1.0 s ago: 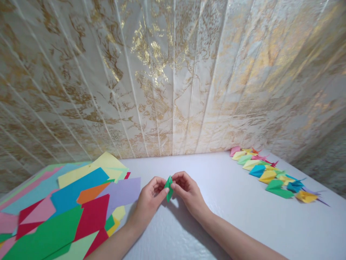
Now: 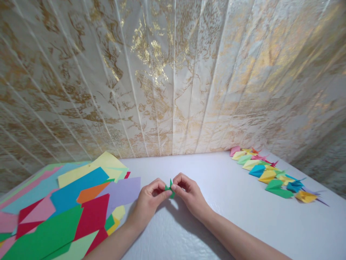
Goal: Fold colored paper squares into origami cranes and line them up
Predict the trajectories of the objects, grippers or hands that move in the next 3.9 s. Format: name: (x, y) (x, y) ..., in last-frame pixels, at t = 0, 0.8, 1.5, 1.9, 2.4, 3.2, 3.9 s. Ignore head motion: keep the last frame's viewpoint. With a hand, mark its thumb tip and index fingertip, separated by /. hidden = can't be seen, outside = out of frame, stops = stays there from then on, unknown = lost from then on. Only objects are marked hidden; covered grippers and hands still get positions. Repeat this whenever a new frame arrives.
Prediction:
left hand: (172, 190)/(165, 197) (171, 187)/(169, 194) (169, 185)/(166, 192) stops
right hand: (171, 185)/(174, 190) (172, 184)/(174, 191) (170, 186)/(175, 190) (166, 194)/(173, 194) (168, 189)/(175, 194) (168, 187)/(175, 195) (169, 184)/(174, 192)

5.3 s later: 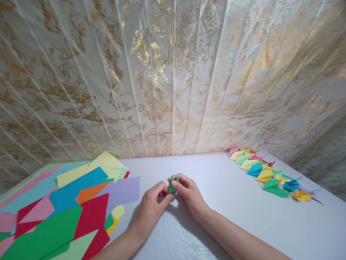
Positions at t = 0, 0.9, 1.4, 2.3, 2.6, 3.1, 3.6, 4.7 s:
left hand: (173, 193)/(169, 201) (167, 185)/(166, 189) (169, 184)/(167, 193) (170, 183)/(168, 192) (171, 187)/(169, 190) (171, 184)/(168, 192) (170, 184)/(169, 190) (171, 186)/(169, 195)

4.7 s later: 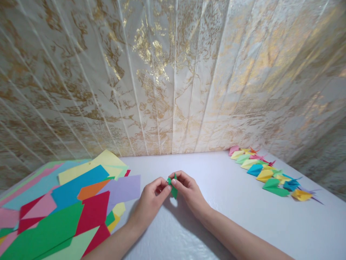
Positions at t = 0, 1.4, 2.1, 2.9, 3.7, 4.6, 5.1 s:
green origami crane: (173, 186) (171, 186) (170, 180) (170, 179) (171, 181) (170, 186) (172, 186)
left hand: (172, 184)/(169, 194) (172, 185)/(166, 193) (170, 184)/(169, 187) (168, 184)/(166, 187) (171, 186)/(170, 183) (170, 188)/(170, 195) (171, 186)/(171, 195)
right hand: (172, 180)/(171, 181) (170, 183)/(176, 184) (170, 182)/(174, 185) (169, 185)/(176, 187) (170, 185)/(175, 186) (172, 185)/(177, 188) (173, 183)/(178, 180)

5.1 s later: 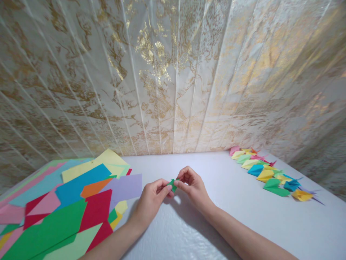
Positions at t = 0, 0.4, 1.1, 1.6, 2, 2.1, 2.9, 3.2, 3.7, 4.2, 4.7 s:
green origami crane: (173, 185) (173, 186) (170, 185) (171, 183) (172, 189) (171, 190) (170, 187) (171, 185) (174, 182) (170, 188) (262, 197)
left hand: (172, 185)/(172, 193) (173, 185)/(173, 194) (172, 187)/(170, 197) (174, 185)/(172, 195) (176, 194)/(176, 199) (176, 194)/(177, 200) (175, 191)/(175, 199) (174, 189)/(173, 201) (174, 188)/(172, 200) (171, 190)/(170, 198) (172, 188)/(172, 192)
right hand: (173, 182)/(179, 179) (175, 180)/(178, 176) (176, 176)/(176, 178) (178, 175)/(179, 188) (170, 185)/(176, 190) (170, 185)/(176, 190) (171, 185)/(176, 189) (174, 179)/(175, 189) (174, 178)/(177, 179) (171, 186)/(170, 188) (261, 192)/(256, 199)

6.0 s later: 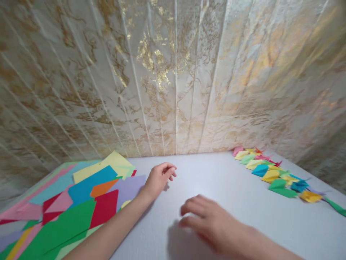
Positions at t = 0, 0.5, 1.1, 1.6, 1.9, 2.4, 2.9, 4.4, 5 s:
red paper square: (105, 207) (105, 207) (105, 207) (105, 207) (105, 207) (107, 207) (107, 203) (189, 202) (182, 200)
left hand: (178, 168)/(177, 171) (136, 143)/(137, 143) (112, 222)/(115, 202) (108, 224)/(114, 206) (110, 221)/(114, 205) (116, 216)/(118, 201) (113, 211)/(113, 211) (186, 213)/(190, 208) (172, 226)/(182, 207)

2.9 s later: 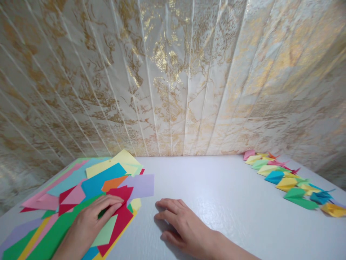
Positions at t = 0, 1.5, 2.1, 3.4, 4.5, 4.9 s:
red paper square: (117, 199) (196, 204) (190, 202) stops
left hand: (123, 207)/(122, 207) (194, 215)/(198, 210) (179, 227)/(189, 208) (183, 230)/(194, 210) (180, 226)/(182, 214) (176, 226)/(181, 213)
right hand: (163, 239)/(155, 223) (204, 215)/(203, 215) (195, 197)/(190, 191) (194, 196)/(191, 196) (217, 207)/(205, 191) (199, 206)/(193, 196)

